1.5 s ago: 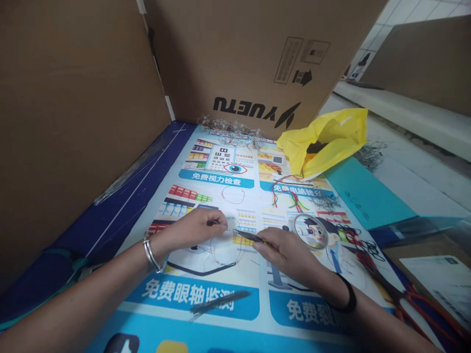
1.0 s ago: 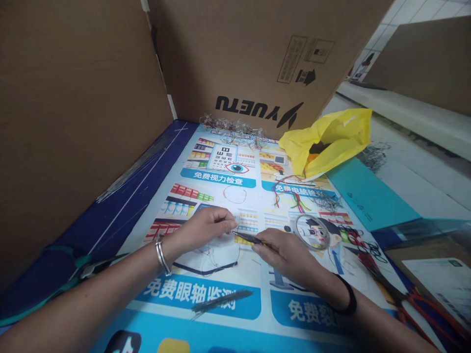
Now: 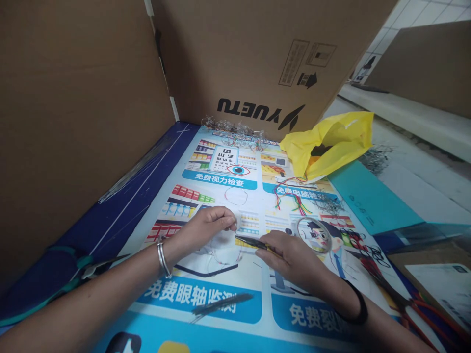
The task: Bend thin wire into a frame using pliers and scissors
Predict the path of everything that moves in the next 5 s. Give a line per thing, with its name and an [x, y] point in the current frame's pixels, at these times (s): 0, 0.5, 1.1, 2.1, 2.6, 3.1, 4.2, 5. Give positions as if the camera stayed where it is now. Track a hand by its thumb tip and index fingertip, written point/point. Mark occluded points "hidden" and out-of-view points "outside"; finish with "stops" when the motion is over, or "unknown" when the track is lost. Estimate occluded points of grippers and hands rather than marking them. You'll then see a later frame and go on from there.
yellow-handled needle-nose pliers: [258, 243] [259, 242] [258, 241] [259, 238] [258, 240] [256, 239] [257, 236] [254, 233]
left hand: [233, 218]/[236, 229] [234, 219]/[236, 230] [234, 221]/[237, 230] [232, 216]/[235, 224] [232, 220]/[234, 227] [233, 221]/[234, 230] [237, 225]/[233, 230] [229, 215]/[230, 219]
right hand: [259, 251]/[264, 255] [259, 249]/[259, 245] [259, 250]/[260, 250] [260, 244]/[265, 250] [258, 247]/[261, 247] [258, 244]/[259, 246] [259, 242]/[260, 248] [254, 240]/[258, 235]

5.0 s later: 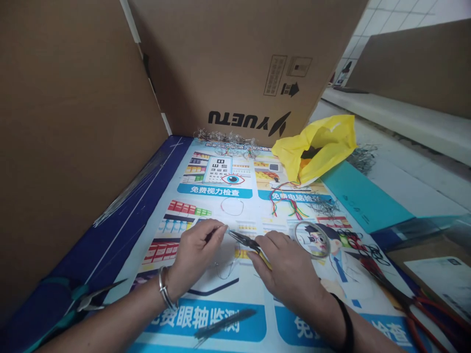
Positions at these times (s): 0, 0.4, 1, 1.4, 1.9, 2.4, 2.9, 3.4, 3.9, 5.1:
thin bent wire frame: [224, 255] [224, 256] [226, 256] [226, 256] [228, 256] [227, 256] [226, 257] [226, 258] [226, 258] [202, 231]
left hand: [224, 229]/[226, 232] [225, 231]/[227, 233] [223, 235]/[226, 239] [225, 234]/[227, 238] [229, 235]/[229, 246] [222, 235]/[228, 239] [223, 238]/[230, 241] [224, 238]/[231, 241] [224, 238]/[230, 243] [202, 199]/[207, 212]

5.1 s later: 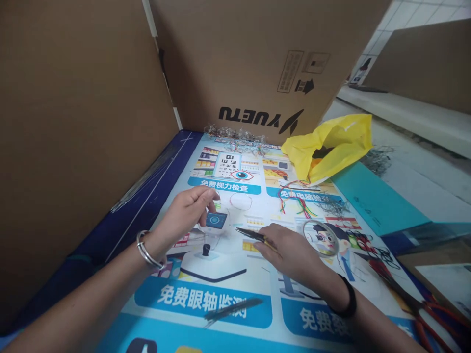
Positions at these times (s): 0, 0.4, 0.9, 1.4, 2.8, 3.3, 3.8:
yellow-handled needle-nose pliers: [258, 236] [236, 218] [222, 211] [242, 212] [258, 227] stops
thin bent wire frame: [215, 221] [195, 199] [189, 196] [208, 224] [224, 240] [226, 246] [225, 245]
left hand: [216, 190]/[219, 203] [186, 168]/[194, 179] [180, 165]/[189, 174] [215, 196]/[218, 209] [229, 211]/[234, 223] [232, 216]/[235, 230] [232, 218]/[233, 229]
right hand: [258, 243]/[260, 240] [236, 224]/[244, 221] [225, 216]/[230, 214] [244, 218]/[249, 214] [259, 234]/[258, 234] [260, 237]/[262, 231] [262, 236]/[262, 230]

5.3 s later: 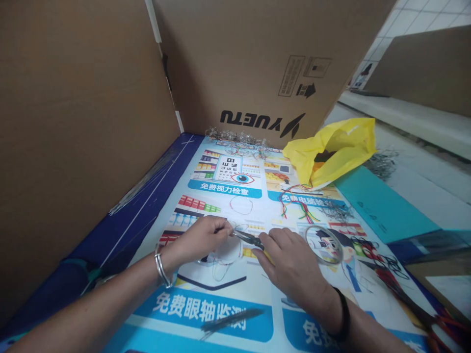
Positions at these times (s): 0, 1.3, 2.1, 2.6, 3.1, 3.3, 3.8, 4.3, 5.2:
yellow-handled needle-nose pliers: [255, 241] [253, 243] [252, 246] [251, 248] [248, 257] [247, 259] [253, 246] [255, 245] [258, 253]
thin bent wire frame: [227, 251] [227, 253] [226, 255] [224, 259] [216, 272] [214, 274] [226, 254] [225, 255] [226, 265]
left hand: [233, 229]/[227, 243] [231, 232]/[230, 244] [230, 234]/[230, 245] [232, 241]/[225, 250] [228, 256]/[225, 265] [225, 258]/[223, 268] [233, 236]/[231, 243] [232, 237]/[230, 242] [237, 247]/[232, 256]
right hand: [257, 249]/[260, 242] [256, 251]/[263, 250] [255, 254]/[262, 252] [255, 256]/[262, 253] [254, 264]/[261, 259] [254, 264]/[261, 261] [254, 253]/[258, 254] [254, 254]/[258, 249] [262, 261]/[265, 251]

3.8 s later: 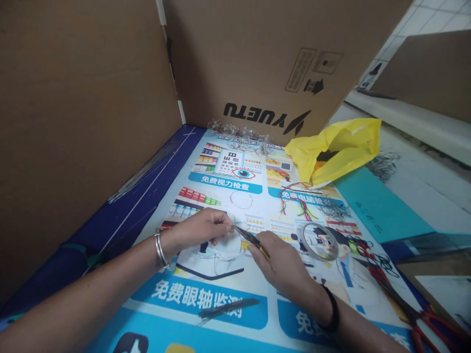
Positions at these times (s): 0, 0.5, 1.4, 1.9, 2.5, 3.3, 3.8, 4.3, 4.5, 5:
thin bent wire frame: [225, 246] [225, 246] [225, 257] [228, 255] stops
left hand: [233, 229]/[231, 235] [232, 230]/[230, 235] [238, 240]/[231, 248] [236, 238]/[230, 245] [234, 237]/[232, 243] [235, 236]/[232, 243] [236, 235]/[234, 242] [236, 238]/[234, 246] stops
right hand: [253, 247]/[256, 247] [253, 247]/[256, 243] [261, 254]/[263, 245] [262, 252]/[265, 243] [268, 250]/[265, 241] [264, 250]/[265, 240] [264, 251]/[266, 242] stops

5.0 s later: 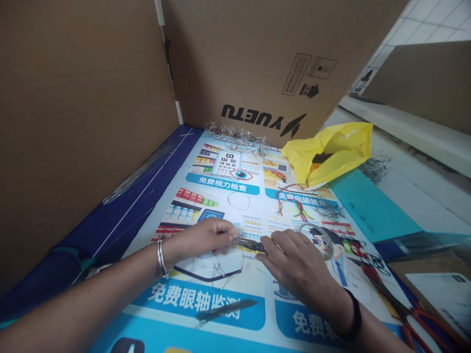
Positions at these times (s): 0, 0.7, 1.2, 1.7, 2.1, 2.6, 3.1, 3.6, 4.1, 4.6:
yellow-handled needle-nose pliers: [255, 245] [255, 246] [255, 247] [258, 244] [259, 243] [257, 243] [256, 243] [256, 241] [263, 236] [265, 235]
thin bent wire frame: [227, 255] [227, 256] [226, 256] [227, 254] [227, 253] [223, 255] [223, 255] [222, 254] [226, 240] [229, 236]
left hand: [237, 239]/[233, 247] [235, 240]/[232, 248] [234, 242]/[230, 249] [230, 237]/[230, 246] [231, 235]/[230, 246] [232, 238]/[232, 246] [232, 236]/[231, 244] [231, 236]/[230, 244] [230, 224]/[226, 231] [228, 216]/[225, 224]
right hand: [261, 255]/[262, 244] [261, 254]/[263, 248] [260, 254]/[266, 254] [261, 251]/[263, 244] [263, 249]/[266, 242] [262, 251]/[264, 243] [263, 250]/[264, 243] [265, 247]/[265, 246] [264, 244]/[265, 239] [266, 243]/[265, 237]

